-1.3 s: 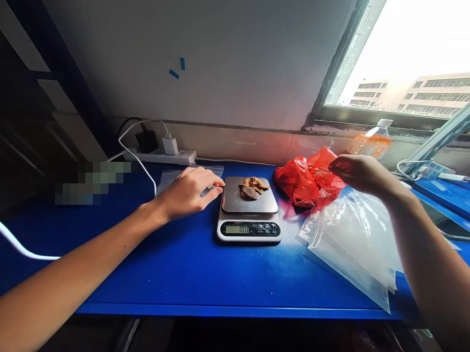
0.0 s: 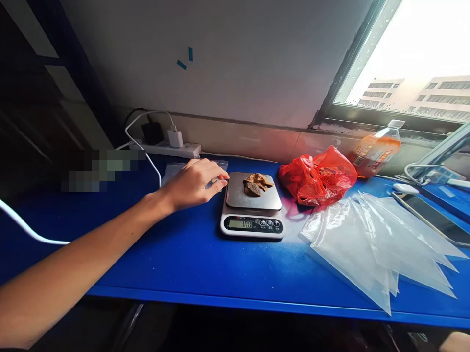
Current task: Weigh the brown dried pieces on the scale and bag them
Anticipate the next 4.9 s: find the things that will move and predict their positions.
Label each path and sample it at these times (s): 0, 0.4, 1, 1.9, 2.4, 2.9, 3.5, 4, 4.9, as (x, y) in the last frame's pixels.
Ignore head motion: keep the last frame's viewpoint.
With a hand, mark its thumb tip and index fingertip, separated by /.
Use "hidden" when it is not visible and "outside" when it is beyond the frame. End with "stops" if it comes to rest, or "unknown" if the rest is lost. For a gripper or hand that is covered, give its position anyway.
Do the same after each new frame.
clear zip bag: (408, 242) (408, 242) (408, 242) (409, 242) hidden hidden (252, 285) (254, 297) (238, 303)
left hand: (226, 182)/(228, 182) (225, 181)/(227, 181) (224, 180)/(226, 180) (223, 181)/(225, 179) (224, 181)/(226, 179) (224, 180)/(227, 179) (243, 205)/(257, 190) (242, 216)/(247, 213) (238, 221)/(239, 226)

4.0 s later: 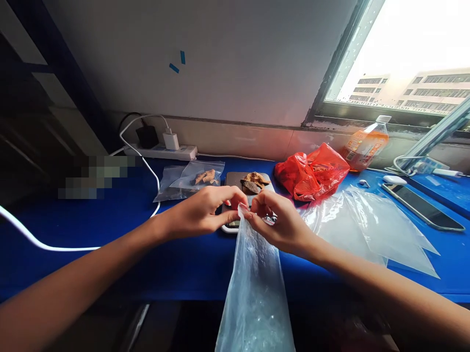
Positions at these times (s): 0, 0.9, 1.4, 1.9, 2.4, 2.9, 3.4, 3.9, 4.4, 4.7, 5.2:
clear zip bag: (255, 288) (240, 296) (227, 292) (209, 259) (197, 249) (192, 241) (188, 251) (205, 233) (216, 224) (208, 190) (210, 193)
left hand: (240, 215)/(245, 211) (236, 219)/(238, 223) (229, 211)/(230, 219) (240, 200)/(244, 197) (224, 191)/(221, 195) (223, 188)/(222, 188) (230, 203)/(233, 201) (237, 234)/(249, 203) (227, 257)/(258, 188) (220, 222)/(232, 157) (220, 224)/(233, 162)
right hand: (244, 215)/(257, 219) (251, 230)/(252, 225) (249, 223)/(252, 216) (247, 212)/(251, 203) (238, 232)/(243, 215) (243, 220)/(231, 213) (229, 256)/(221, 257) (220, 258)/(215, 235) (229, 233)/(226, 217) (250, 187)/(251, 158) (251, 181)/(247, 182)

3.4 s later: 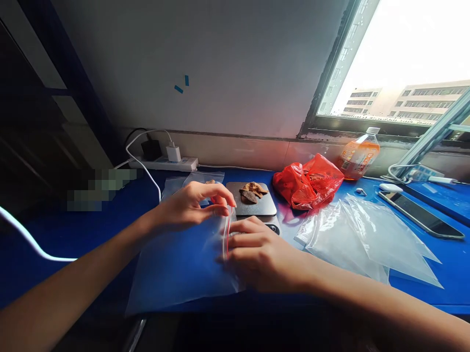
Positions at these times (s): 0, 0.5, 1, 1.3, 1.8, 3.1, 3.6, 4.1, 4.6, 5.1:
brown dried pieces (first batch): (253, 193) (253, 193) (253, 193) (253, 193) (252, 196) (182, 213) (198, 213) (195, 223) (178, 245) (183, 261)
clear zip bag: (187, 259) (205, 241) (216, 232) (208, 200) (210, 203) (207, 184) (212, 191) (208, 200) (207, 229) (210, 249)
left hand: (228, 212)/(232, 209) (235, 242)/(247, 211) (226, 266)/(255, 197) (219, 230)/(230, 168) (219, 232)/(232, 172) (194, 164)/(211, 151) (196, 162)/(203, 158) (200, 159)/(198, 163) (213, 182)/(217, 186) (227, 196)/(227, 201)
right hand: (227, 264)/(219, 265) (219, 266)/(214, 244) (227, 241)/(224, 225) (248, 196)/(249, 168) (250, 191)/(246, 191) (236, 178)/(247, 179) (249, 161)/(252, 155) (242, 181)/(241, 168) (228, 196)/(227, 179) (229, 199)/(231, 181)

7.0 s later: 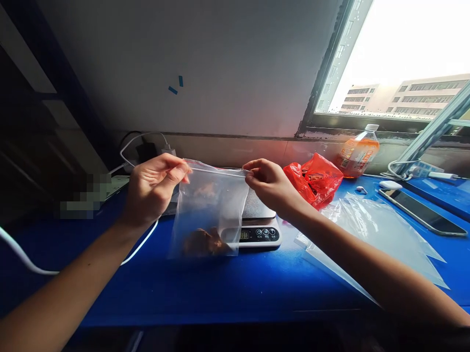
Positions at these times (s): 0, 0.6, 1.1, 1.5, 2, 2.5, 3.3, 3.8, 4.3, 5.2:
brown dried pieces (first batch): (206, 243) (187, 228) (179, 220) (183, 222) (179, 225) (176, 224) (174, 226) (173, 225) (172, 225) hidden
clear zip bag: (209, 210) (198, 205) (194, 202) (196, 202) (194, 207) (192, 206) (192, 208) (191, 207) (191, 208) (186, 198)
red plastic bag: (314, 181) (314, 181) (303, 174) (300, 171) (299, 174) (304, 176) hidden hidden (311, 178) (313, 177)
right hand: (246, 178)/(243, 171) (319, 169)/(316, 171) (310, 181)/(311, 183) (310, 183)/(311, 185) (307, 191)/(302, 191) (304, 201)/(302, 201) unknown

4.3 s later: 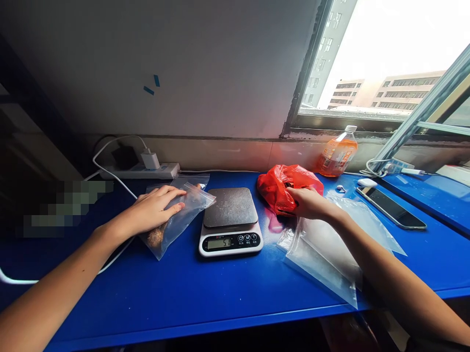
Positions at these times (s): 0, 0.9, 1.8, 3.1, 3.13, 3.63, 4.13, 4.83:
clear zip bag: (175, 217) (168, 209) (159, 211) stops
brown dried pieces (second batch): hidden (298, 179) (229, 206) (233, 209) stops
left hand: (183, 204)/(186, 194) (194, 210)/(196, 195) (186, 207)/(190, 192) stops
right hand: (285, 207)/(286, 204) (295, 184)/(294, 178) (239, 199)/(228, 198) (263, 202)/(260, 202) (263, 203)/(260, 203) (269, 206)/(266, 207) (253, 206)/(255, 206) (272, 192)/(265, 193)

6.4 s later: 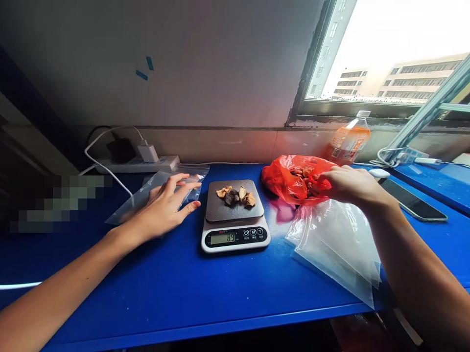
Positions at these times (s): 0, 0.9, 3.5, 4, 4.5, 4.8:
red plastic bag: hidden (302, 179) hidden (303, 178) (319, 175) (315, 180)
left hand: (196, 200)/(199, 186) (198, 204)/(200, 192) (194, 214)/(202, 200) (193, 210)/(200, 195) (323, 196)/(333, 189) (291, 185)/(289, 185)

